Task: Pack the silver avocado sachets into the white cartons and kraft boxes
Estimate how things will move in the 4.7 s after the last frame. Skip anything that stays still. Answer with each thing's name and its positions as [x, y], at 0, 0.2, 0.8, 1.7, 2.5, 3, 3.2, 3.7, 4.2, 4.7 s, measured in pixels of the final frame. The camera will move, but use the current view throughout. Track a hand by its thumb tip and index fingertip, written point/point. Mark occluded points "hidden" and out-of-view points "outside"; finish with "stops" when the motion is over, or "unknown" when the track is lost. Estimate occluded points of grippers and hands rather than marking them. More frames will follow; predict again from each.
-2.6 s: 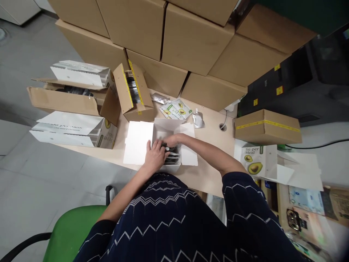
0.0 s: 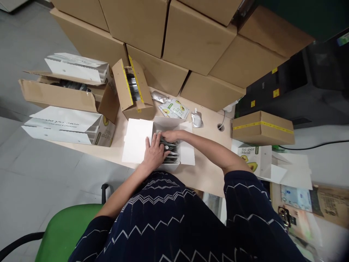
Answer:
silver avocado sachet: [177, 109] [177, 109] [179, 109] [165, 127] [169, 137] [169, 138] [169, 137] hidden hidden hidden
silver avocado sachet: hidden hidden [171, 109] [171, 109] [171, 109] [171, 109] [171, 109] [170, 111] [190, 104] [187, 117]
right hand: [163, 140]/[161, 141] [163, 141]/[163, 142] [186, 120]/[183, 111] [174, 126]/[171, 128] [159, 135]/[159, 138] [160, 137]/[159, 139] [187, 100]/[183, 100] [169, 123]/[167, 114] [195, 110]/[191, 107] [198, 122]/[197, 118]

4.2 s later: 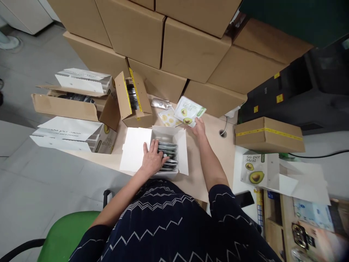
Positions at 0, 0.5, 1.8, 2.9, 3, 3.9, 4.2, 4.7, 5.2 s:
silver avocado sachet: [190, 111] [183, 126] [169, 144] [169, 140] [169, 140] hidden hidden hidden hidden
silver sachet with yellow print: [168, 118] [168, 118] [168, 118] [168, 118] [168, 118] [190, 115] [221, 119] [163, 134] hidden
right hand: [194, 118]/[191, 114] [194, 132]/[193, 127] [167, 144]/[163, 143] [177, 128]/[175, 125] [178, 128]/[177, 124] [182, 122]/[179, 124] [213, 128]/[210, 124] [170, 135]/[165, 133] unknown

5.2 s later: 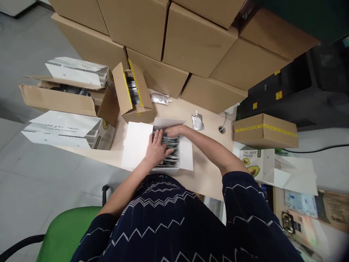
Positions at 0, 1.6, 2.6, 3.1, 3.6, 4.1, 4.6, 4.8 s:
small silver spout pouch: [197, 122] [198, 136] [166, 133] [167, 133] [165, 133] [165, 133] hidden hidden
small silver spout pouch: [160, 99] [160, 99] [160, 99] [160, 99] [161, 98] [165, 106] [200, 122] [214, 124]

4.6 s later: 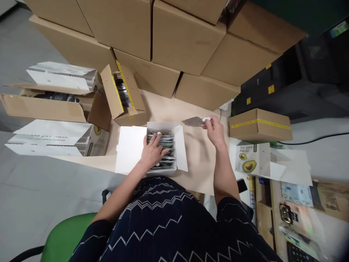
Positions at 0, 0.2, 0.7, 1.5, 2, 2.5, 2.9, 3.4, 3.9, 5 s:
white Super Meal carton: [161, 150] [161, 150] [161, 150] [161, 150] [160, 148] [175, 143] [178, 146] stops
small silver spout pouch: [194, 122] [205, 125] [158, 130] [160, 134] [159, 135] hidden hidden hidden hidden hidden
left hand: [168, 150]/[162, 151] [167, 149]/[162, 151] [167, 149]/[163, 151] [166, 153]/[162, 152] [163, 173]/[167, 169] [151, 156]/[159, 152] [155, 161]/[160, 156] [154, 158]/[153, 158] [157, 156]/[158, 144] [154, 155]/[165, 148]
right hand: [206, 119]/[204, 119] [232, 126]/[228, 123] [164, 126]/[163, 126] [160, 131]/[161, 133] [173, 124]/[173, 126] [205, 143]/[206, 145] [209, 162]/[207, 163] [187, 160]/[186, 155] [188, 156]/[184, 152] [194, 169]/[189, 159]

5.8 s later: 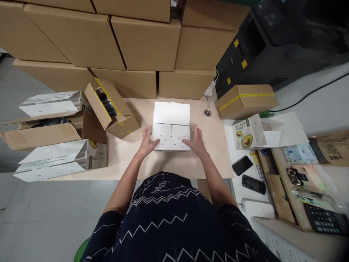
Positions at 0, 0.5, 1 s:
left hand: [159, 139]/[151, 125] [160, 139]/[151, 118] [155, 143]/[158, 136]
right hand: [183, 139]/[194, 123] [186, 138]/[188, 125] [187, 141]/[185, 135]

